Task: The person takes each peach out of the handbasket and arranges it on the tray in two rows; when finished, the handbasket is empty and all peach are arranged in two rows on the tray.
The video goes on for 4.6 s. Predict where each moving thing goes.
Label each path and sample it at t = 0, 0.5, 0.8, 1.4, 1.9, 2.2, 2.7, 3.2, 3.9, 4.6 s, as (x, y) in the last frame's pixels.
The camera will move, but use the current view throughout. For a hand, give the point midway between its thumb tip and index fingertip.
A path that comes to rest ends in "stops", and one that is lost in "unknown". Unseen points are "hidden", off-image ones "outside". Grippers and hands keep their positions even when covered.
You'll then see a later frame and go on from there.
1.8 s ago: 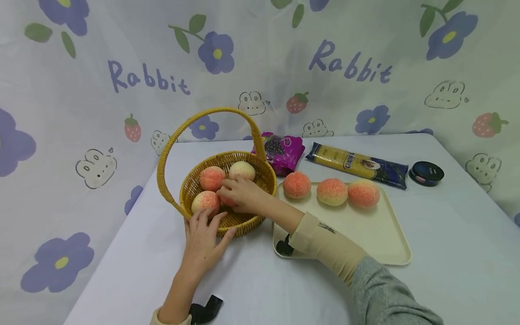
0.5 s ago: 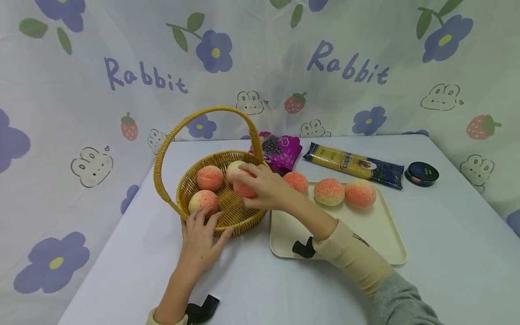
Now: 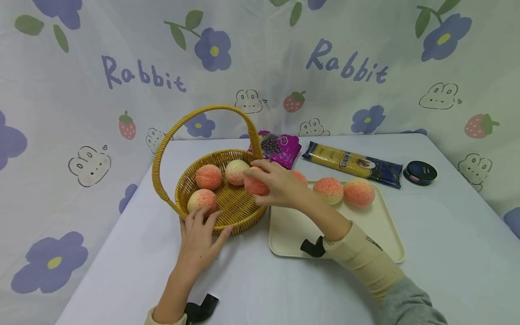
pink-red peach: (257, 181) (269, 182) (278, 183) (297, 184) (326, 187) (342, 193) (368, 204) (384, 218) (385, 223) (385, 225)
right hand: (244, 185) (256, 185) (265, 185) (287, 185) (313, 190) (330, 196) (358, 207) (372, 220) (373, 226) (372, 221)

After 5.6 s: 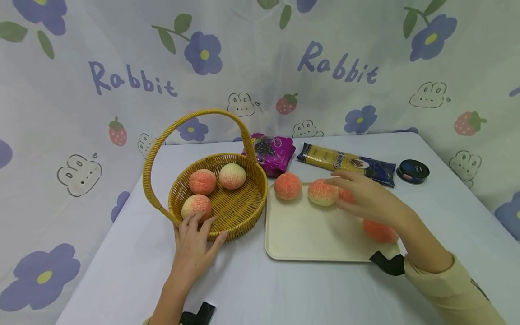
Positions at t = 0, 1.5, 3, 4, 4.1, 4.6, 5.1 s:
right hand: (327, 193) (246, 191) (223, 185) (224, 187) (224, 187) (224, 187) (217, 182)

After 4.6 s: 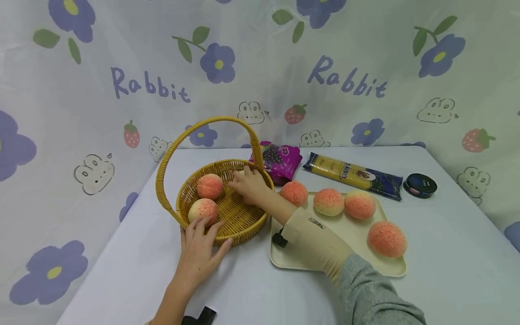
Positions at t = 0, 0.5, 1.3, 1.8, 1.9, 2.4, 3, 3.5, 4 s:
cream and pink peach: hidden (238, 178) (240, 180) (252, 184) (257, 187) (275, 196) (302, 207) (330, 215) (347, 225)
right hand: (231, 192) (225, 186) (225, 186) (238, 193) (243, 196) (263, 204) (288, 215) (316, 223) (333, 233)

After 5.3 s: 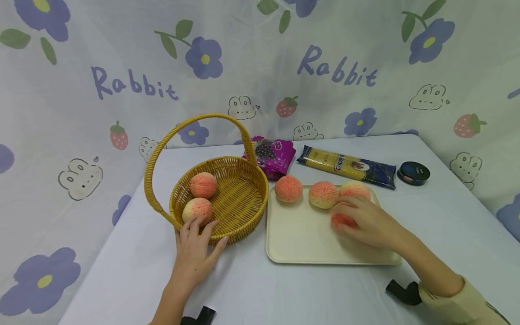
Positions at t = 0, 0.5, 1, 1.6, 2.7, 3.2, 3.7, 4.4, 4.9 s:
yellow and pink peach: (197, 210) (197, 210) (197, 210) (197, 210) (197, 210) hidden hidden (229, 204) (231, 178)
left hand: (217, 232) (217, 232) (217, 232) (213, 228) (212, 216) (210, 216) (211, 210) (230, 205) (223, 195)
right hand: (333, 222) (318, 215) (290, 209) (265, 207) (252, 211) stops

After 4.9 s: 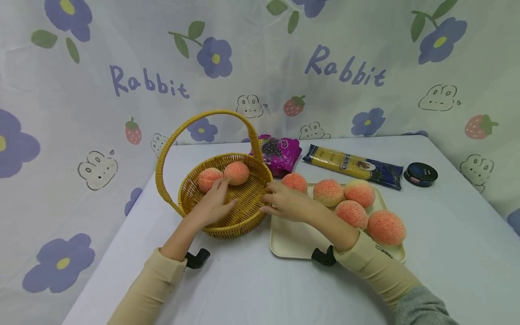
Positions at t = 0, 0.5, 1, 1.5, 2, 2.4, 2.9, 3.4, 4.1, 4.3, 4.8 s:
yellow and pink peach: (236, 173) (238, 177) (239, 177) (241, 180) (248, 185) (254, 188) (254, 189) (254, 189) (251, 190) stops
left hand: (228, 189) (232, 183) (233, 179) (233, 178) (236, 180) (242, 182) (227, 187) (223, 202) (224, 217) (225, 219) (228, 222)
right hand: (257, 209) (257, 209) (257, 209) (257, 208) (257, 209) (257, 209) (257, 208) (256, 207) (243, 187) (240, 187) (239, 195)

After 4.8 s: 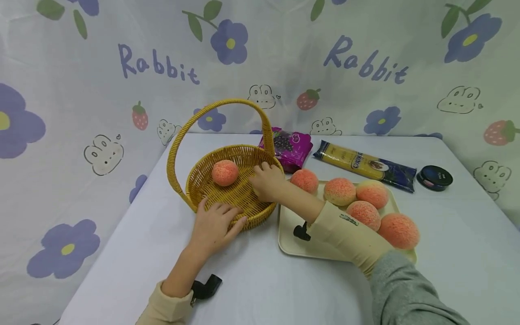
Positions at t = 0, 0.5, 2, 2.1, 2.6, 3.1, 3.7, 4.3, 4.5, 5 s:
yellow and pink peach: (262, 189) hidden (263, 182) (264, 181) (263, 181) (278, 179) (307, 194) (321, 205) (321, 205) (326, 209)
right hand: (249, 190) (251, 190) (251, 189) (251, 188) (249, 187) (264, 190) (293, 203) (307, 214) (308, 215) (313, 216)

